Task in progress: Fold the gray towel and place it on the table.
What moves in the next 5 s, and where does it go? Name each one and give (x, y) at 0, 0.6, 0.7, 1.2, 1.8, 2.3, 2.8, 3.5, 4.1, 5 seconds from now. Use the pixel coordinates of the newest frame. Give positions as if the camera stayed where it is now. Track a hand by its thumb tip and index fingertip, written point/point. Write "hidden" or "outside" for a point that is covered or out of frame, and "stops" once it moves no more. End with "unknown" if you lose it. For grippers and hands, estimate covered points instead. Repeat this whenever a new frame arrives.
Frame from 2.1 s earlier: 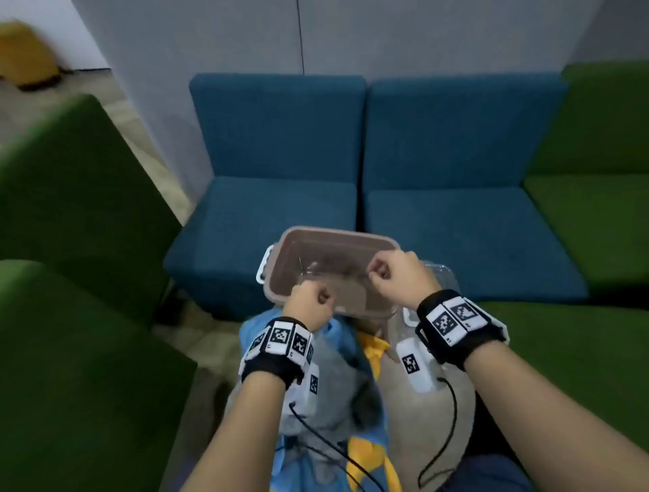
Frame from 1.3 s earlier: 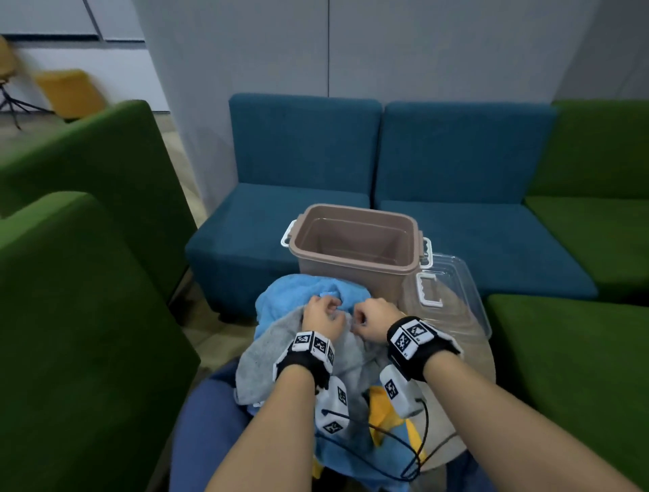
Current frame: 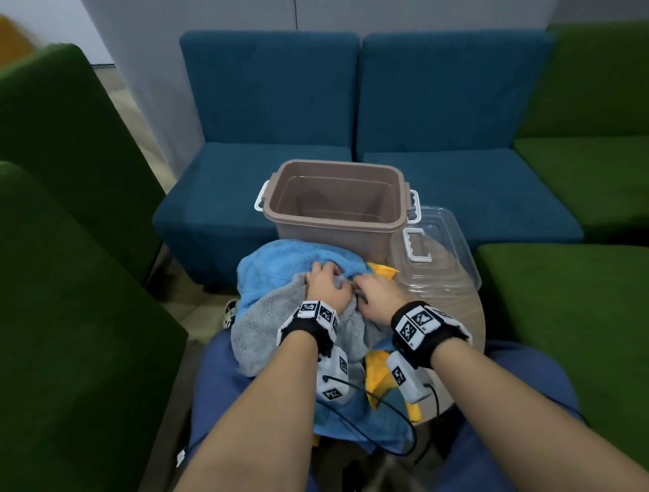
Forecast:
gray towel: (304, 321) (352, 282) (360, 262) (360, 207) (368, 153) (346, 206) (361, 241) (329, 242) (354, 250) (379, 134)
left hand: (343, 282)/(337, 276) (350, 241)/(347, 226) (332, 220)/(338, 205) (227, 163)/(241, 167) (193, 58)/(213, 63) (217, 158)/(218, 156) (298, 244)/(308, 244) (351, 263)/(361, 250) (309, 213)/(325, 203) (279, 52)/(289, 22)
right hand: (359, 294)/(356, 290) (380, 206)/(377, 208) (386, 188)/(384, 190) (458, 131)/(454, 129) (529, 16)/(525, 15) (465, 119)/(462, 122) (425, 226)/(411, 228) (354, 261)/(362, 260) (382, 260)/(384, 260) (471, 21)/(497, 19)

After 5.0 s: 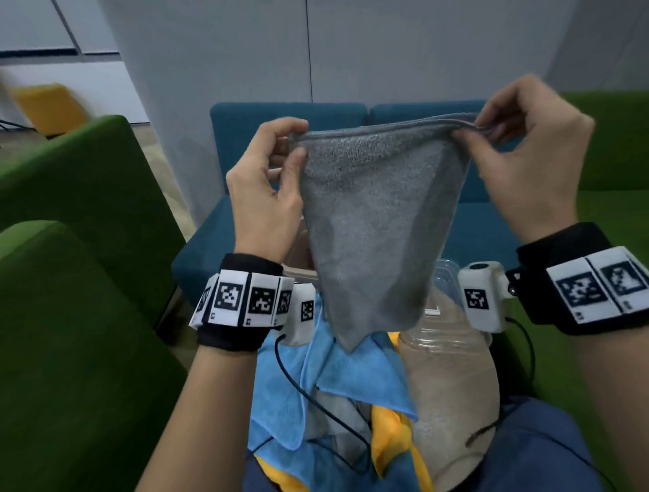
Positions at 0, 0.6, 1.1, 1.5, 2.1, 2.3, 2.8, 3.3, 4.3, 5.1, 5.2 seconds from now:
gray towel: (380, 223) (366, 290) (370, 280) (371, 274) (392, 292) (404, 265) (381, 270) (368, 257) (486, 344) (452, 360) (452, 357)
left hand: (298, 150)/(307, 131) (304, 229)/(302, 229) (299, 215)/(299, 208) (309, 211)/(316, 201) (371, 269)/(364, 250) (352, 285)/(359, 272) (267, 273)/(262, 284) (233, 239)/(243, 233) (424, 395)/(424, 396) (412, 403)/(409, 398) (416, 408)/(410, 398)
right hand: (456, 127)/(479, 125) (433, 217)/(432, 216) (437, 201)/(437, 201) (439, 200)/(440, 174) (378, 202)/(379, 212) (431, 146)/(424, 160) (519, 172)/(510, 182) (508, 217)/(500, 218) (497, 233)/(495, 227) (488, 342)/(476, 325) (489, 334)/(475, 322)

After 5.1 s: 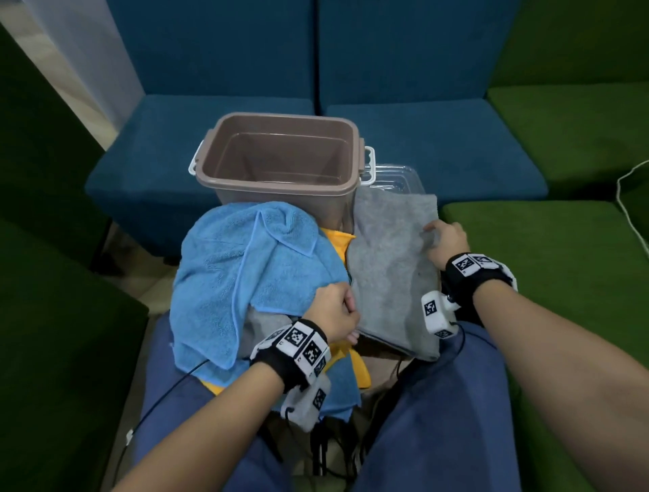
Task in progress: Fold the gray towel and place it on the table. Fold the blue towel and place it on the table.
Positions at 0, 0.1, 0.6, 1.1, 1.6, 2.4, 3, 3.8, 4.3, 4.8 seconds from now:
gray towel: (396, 269) (396, 265) (397, 272) (403, 280) (400, 272) stops
blue towel: (253, 274) (253, 274) (253, 274) (253, 274) (253, 274) (253, 274) (253, 274) (253, 274) (253, 274) (251, 254)
left hand: (353, 313)/(350, 308) (357, 317)/(350, 309) (358, 350)/(361, 319) (380, 341)/(369, 329) (391, 352)/(386, 269) (394, 361)/(384, 269) (395, 364)/(390, 278) (394, 352)/(379, 336) (377, 322)/(379, 309) (277, 315)/(282, 281)
right hand: (435, 249)/(426, 233) (437, 241)/(425, 230) (409, 290)/(434, 254) (432, 306)/(436, 277) (387, 251)/(397, 225) (362, 258)/(366, 217) (414, 319)/(418, 268) (431, 348)/(424, 310) (384, 318)/(384, 289) (293, 313)/(297, 295)

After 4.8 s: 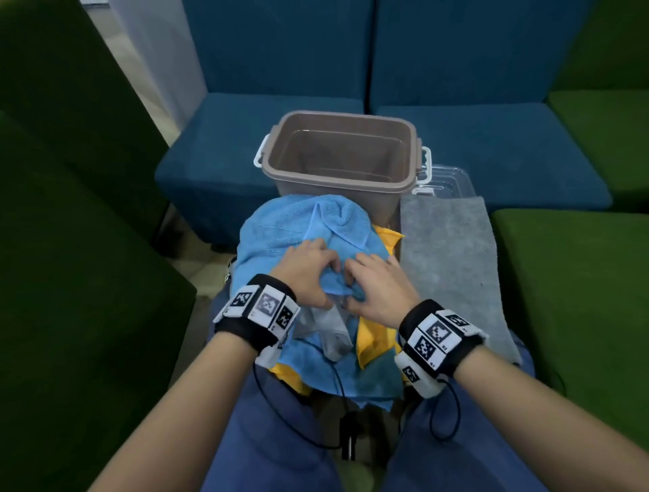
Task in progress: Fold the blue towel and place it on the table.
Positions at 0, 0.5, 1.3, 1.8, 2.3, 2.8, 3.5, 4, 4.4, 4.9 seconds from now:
blue towel: (309, 243) (321, 238) (409, 182) (394, 145) (390, 185) (381, 202) (365, 208) (370, 224) (396, 178) (391, 205)
left hand: (331, 302)/(336, 271) (356, 214)/(368, 211) (318, 147)/(320, 152) (274, 66)/(265, 71) (242, 157)/(266, 145) (305, 172)/(314, 166) (359, 198)/(375, 175) (336, 200)/(366, 181) (320, 127)/(327, 120) (314, 145)/(314, 136)
right hand: (345, 301)/(350, 285) (382, 218)/(373, 214) (500, 106)/(492, 119) (557, 64)/(550, 46) (550, 125)/(542, 116) (458, 166)/(455, 158) (366, 191)/(372, 190) (394, 224)/(408, 212) (490, 84)/(478, 56) (462, 121)/(464, 126)

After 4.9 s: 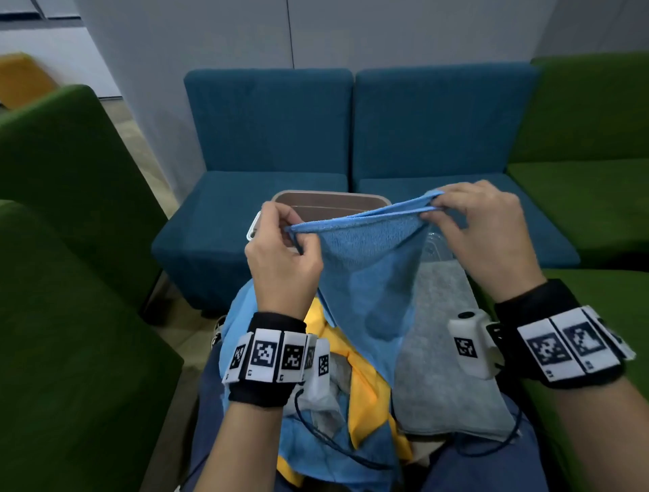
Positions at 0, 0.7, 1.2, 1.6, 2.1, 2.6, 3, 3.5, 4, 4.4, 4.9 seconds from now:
blue towel: (370, 279) (377, 281) (377, 285) (376, 289) (407, 235) (394, 269) (401, 261) (395, 255) (424, 233) (446, 309) (438, 345)
left hand: (299, 232)/(298, 227) (314, 237)/(313, 240) (311, 253)/(316, 230) (308, 253)/(317, 252) (311, 185)/(325, 181) (335, 248)/(342, 225) (350, 254)/(342, 192) (339, 250)/(328, 174) (354, 229)/(358, 173) (403, 277)/(376, 220) (400, 314)/(402, 271)
right hand: (423, 210)/(426, 213) (432, 211)/(430, 213) (414, 236)/(442, 234) (424, 229)/(425, 219) (479, 148)/(494, 154) (428, 233)/(441, 181) (467, 225)/(449, 227) (441, 236)/(412, 193) (494, 205)/(482, 141) (486, 255)/(483, 211) (468, 306)/(467, 274)

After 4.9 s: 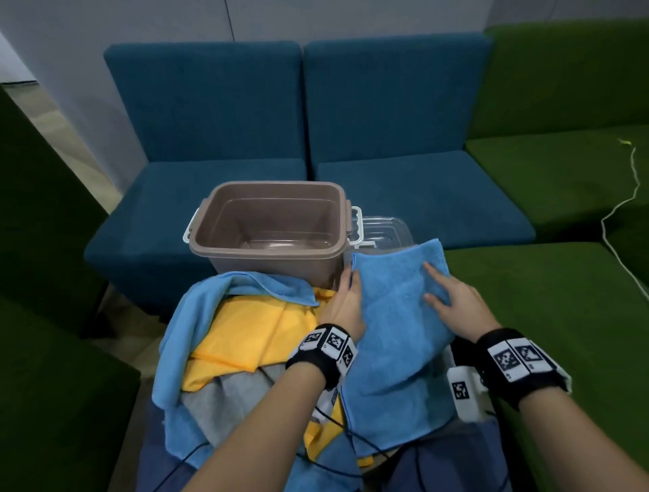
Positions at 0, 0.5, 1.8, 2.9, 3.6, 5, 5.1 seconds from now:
left hand: (357, 310)/(357, 264) (359, 295)/(349, 254) (359, 366)/(355, 319) (376, 419)/(375, 404) (383, 438)/(375, 445) (397, 442)/(385, 337) (397, 441)/(384, 339)
right hand: (426, 295)/(424, 262) (415, 275)/(413, 249) (429, 346)/(439, 310) (433, 419)/(439, 409) (441, 432)/(443, 441) (424, 393)/(438, 330) (426, 382)/(447, 324)

